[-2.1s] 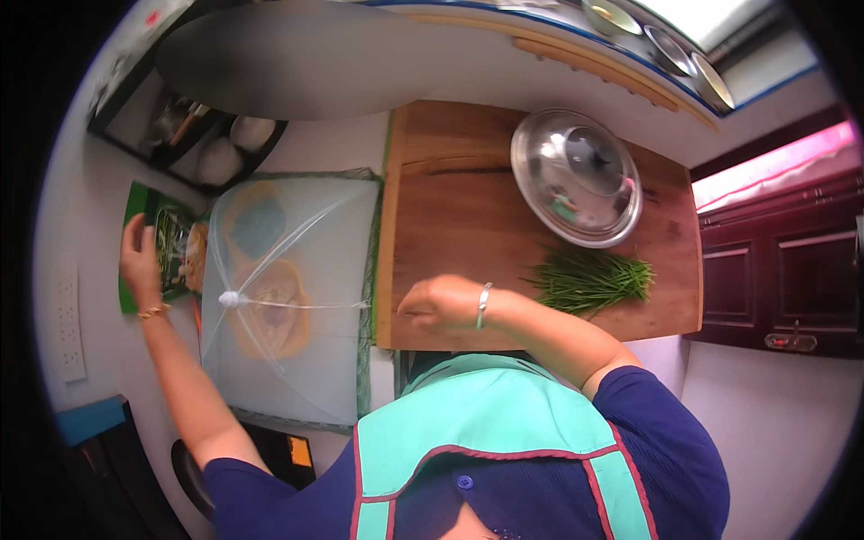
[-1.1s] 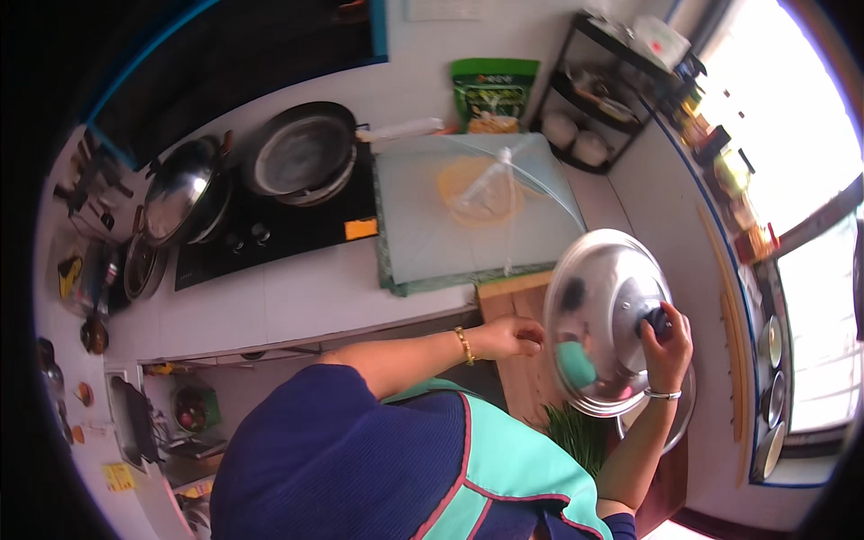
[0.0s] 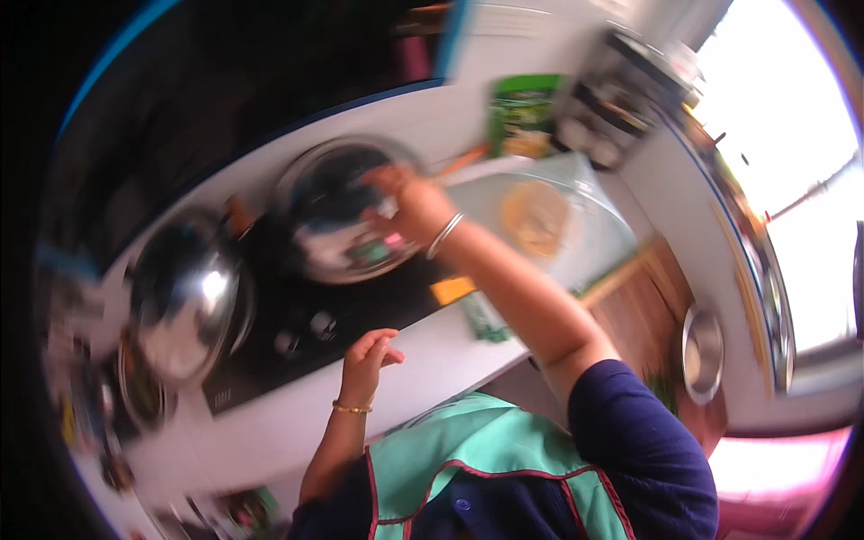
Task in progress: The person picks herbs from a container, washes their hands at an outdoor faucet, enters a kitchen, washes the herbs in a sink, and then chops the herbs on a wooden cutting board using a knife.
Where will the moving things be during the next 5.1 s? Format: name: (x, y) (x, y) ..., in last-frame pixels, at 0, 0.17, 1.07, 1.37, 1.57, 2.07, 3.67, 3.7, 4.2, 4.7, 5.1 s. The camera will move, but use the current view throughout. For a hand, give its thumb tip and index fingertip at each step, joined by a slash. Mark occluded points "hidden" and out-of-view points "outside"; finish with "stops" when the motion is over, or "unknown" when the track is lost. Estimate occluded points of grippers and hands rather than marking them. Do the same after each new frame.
bunch of green chives: (661, 389) (661, 389) (661, 389) (656, 416) (645, 415) (674, 432) stops
left hand: (385, 340)/(396, 334) (455, 324)/(463, 307) (666, 387)/(667, 372) (663, 431)/(679, 412) (653, 432)/(666, 420) (686, 415)/(682, 412) (700, 375)/(695, 380) (700, 376)/(694, 383) (704, 374)/(716, 351) (618, 461)/(640, 439) outside
right hand: (370, 215)/(370, 176) (468, 280)/(469, 248) (737, 404)/(733, 397) (662, 447)/(654, 444) (654, 443)/(650, 440) (696, 428)/(703, 423) (700, 369)/(699, 358) (697, 370)/(696, 361) (728, 385)/(715, 363) (648, 440)/(619, 410) outside

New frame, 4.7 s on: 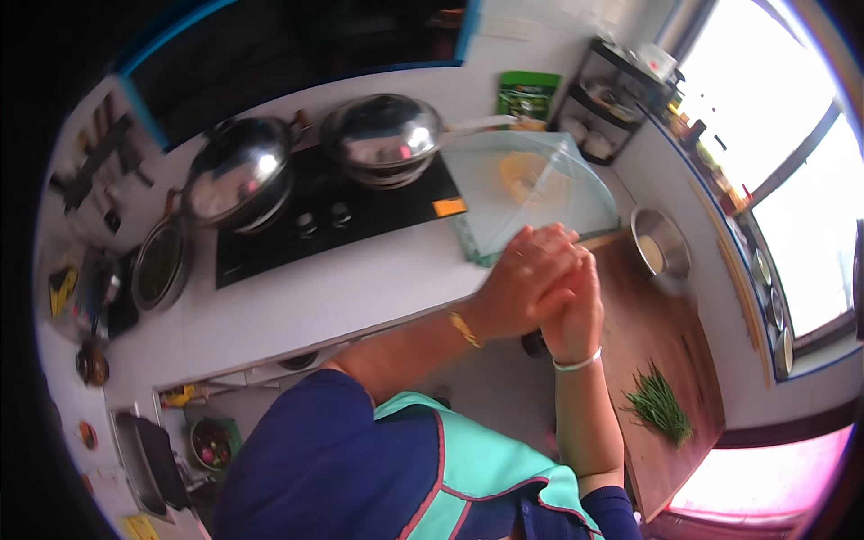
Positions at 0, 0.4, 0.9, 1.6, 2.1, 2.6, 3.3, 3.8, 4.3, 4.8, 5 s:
bunch of green chives: (659, 404) (659, 404) (659, 404) (659, 404) (659, 404) (659, 404) (659, 404) (659, 404) (664, 418) (661, 414) (670, 417)
cleaver with wooden handle: hidden (103, 141) (103, 141) (118, 127) hidden (136, 285) (670, 440) (703, 437) (687, 449) (679, 443) (681, 439)
left hand: (569, 294)/(582, 253) (209, 311)/(207, 287) (87, 262)/(89, 248) (118, 124)/(118, 114) unknown
right hand: (595, 263)/(564, 238) (231, 306)/(232, 281) (89, 214)/(95, 205) (108, 107)/(120, 99) unknown

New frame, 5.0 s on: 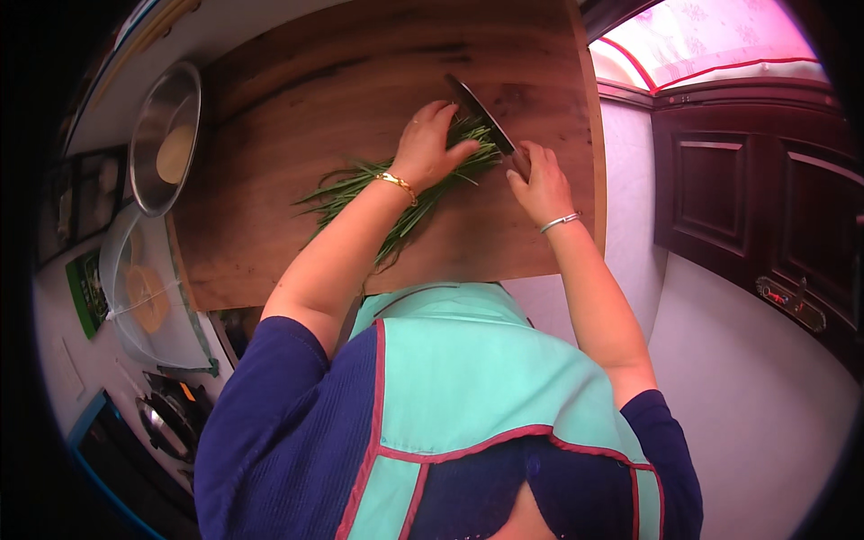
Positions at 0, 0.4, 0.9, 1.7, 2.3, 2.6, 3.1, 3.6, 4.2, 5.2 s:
bunch of green chives: (404, 180) (400, 183) (402, 182) (421, 186) (412, 186) (410, 189) (410, 189) (423, 183) (407, 184) (406, 177)
cleaver with wooden handle: (491, 128) (497, 120) (515, 125) (533, 142) (527, 157) (532, 154) (542, 179) (520, 239) (538, 219) (500, 133)
left hand: (472, 147)/(454, 108) (473, 183)/(466, 161) (474, 167)/(462, 153) (454, 120)/(443, 116) (399, 119)/(399, 123) (362, 73)/(359, 73) (392, 123)/(393, 112) (447, 114)/(442, 112) (468, 174)/(462, 163) (473, 175)/(473, 155)
right hand: (515, 169)/(526, 145) (521, 151)/(519, 136) (532, 169)/(535, 144) (548, 184)/(550, 162) (546, 204)/(546, 179) (549, 202)/(552, 178) (561, 227)/(561, 203) (547, 274)/(540, 258) (574, 254)/(560, 240) (517, 171)/(517, 160)

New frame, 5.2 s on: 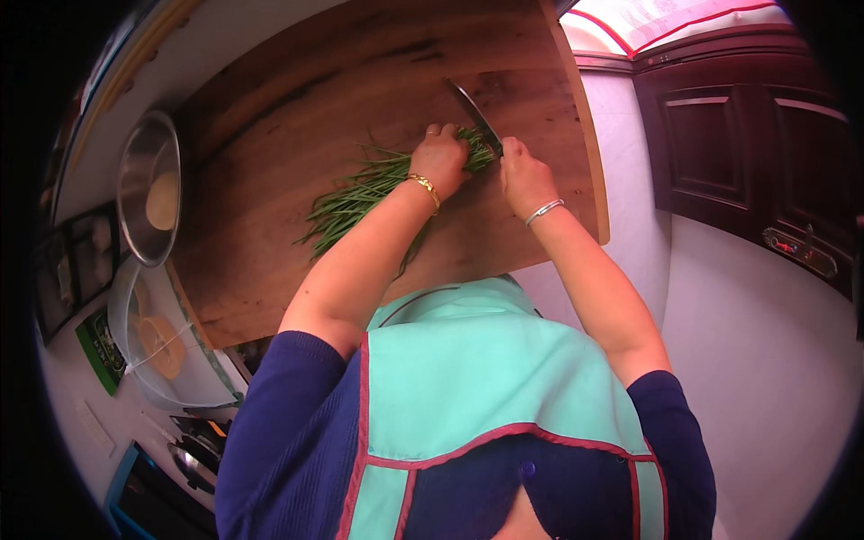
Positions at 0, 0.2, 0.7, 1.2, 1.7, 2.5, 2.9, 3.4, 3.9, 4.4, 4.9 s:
bunch of green chives: (397, 186) (396, 188) (393, 189) (387, 194) (390, 202) (386, 198) (389, 199) (403, 202) (395, 206) stops
cleaver with wooden handle: (483, 126) (474, 138) (479, 130) (467, 136) (477, 141) (470, 138) (470, 161) (477, 145) (464, 159) (464, 172) (452, 176)
left hand: (464, 172)/(460, 152) (464, 169)/(463, 142) (464, 172)/(458, 157) (464, 172)/(458, 158) (452, 185)/(438, 171) (450, 183)/(440, 173) (451, 182)/(441, 171) (414, 128)/(407, 123) (441, 196)/(422, 187) stops
right hand: (508, 161)/(505, 150) (507, 171)/(507, 160) (501, 165)/(503, 154) (493, 164)/(491, 155) (511, 179)/(511, 169) (496, 178)/(495, 165) (499, 196)/(496, 182) (501, 182)/(507, 173) (500, 198)/(498, 187) (495, 210)/(495, 196) (489, 209)/(487, 195)

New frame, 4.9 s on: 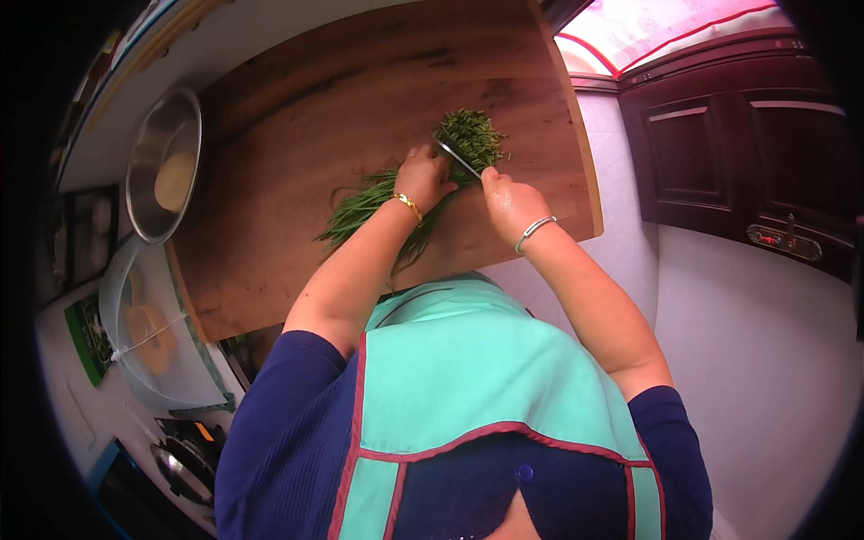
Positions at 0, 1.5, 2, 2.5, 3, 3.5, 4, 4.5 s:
bunch of green chives: (408, 192) (413, 203) (411, 194) (420, 193) (421, 194) (424, 195) (426, 190) (437, 184)
cleaver with wooden handle: (466, 165) (450, 160) (454, 164) (453, 174) (446, 171) (441, 180) (447, 170) (453, 176)
left hand: (450, 186)/(439, 178) (421, 187)/(414, 170) (430, 216)/(421, 158) (431, 208)/(419, 196) (430, 210)/(420, 202) (432, 209)/(421, 201) (431, 214)/(427, 193) (436, 215)/(428, 199)
right hand: (498, 195)/(496, 183) (478, 195)/(475, 181) (479, 192)/(483, 182) (487, 206)/(486, 195) (472, 202)/(471, 191) (470, 211)/(468, 195) (476, 200)/(474, 187) (486, 207)/(484, 194)

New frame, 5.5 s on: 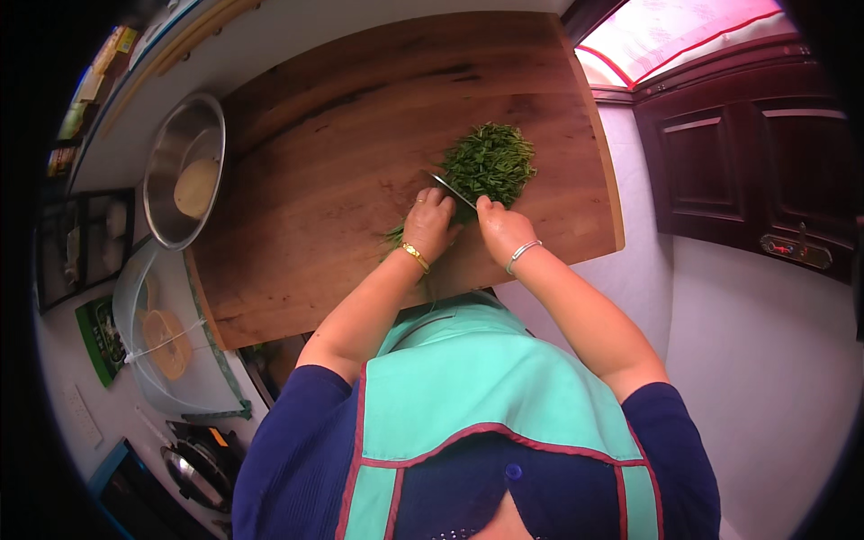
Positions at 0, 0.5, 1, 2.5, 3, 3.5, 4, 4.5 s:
bunch of green chives: (470, 182) (466, 184) (468, 183) (467, 190) (462, 192) stops
cleaver with wooden handle: (460, 196) (456, 208) (452, 201) (431, 222) (421, 236) (420, 240) (419, 255) (440, 232)
left hand: (456, 228)/(450, 213) (448, 234)/(438, 218) (440, 237)/(430, 221) (432, 252)/(420, 240) (424, 258)/(413, 249) (419, 261)/(408, 251) (413, 271)/(399, 256) (396, 262)/(395, 252)
right hand: (491, 224)/(488, 213) (488, 234)/(486, 222) (485, 231)/(484, 219) (462, 251)/(461, 239) (458, 259)/(453, 248) (455, 265)/(451, 253) (450, 273)/(447, 263) (468, 261)/(472, 252)

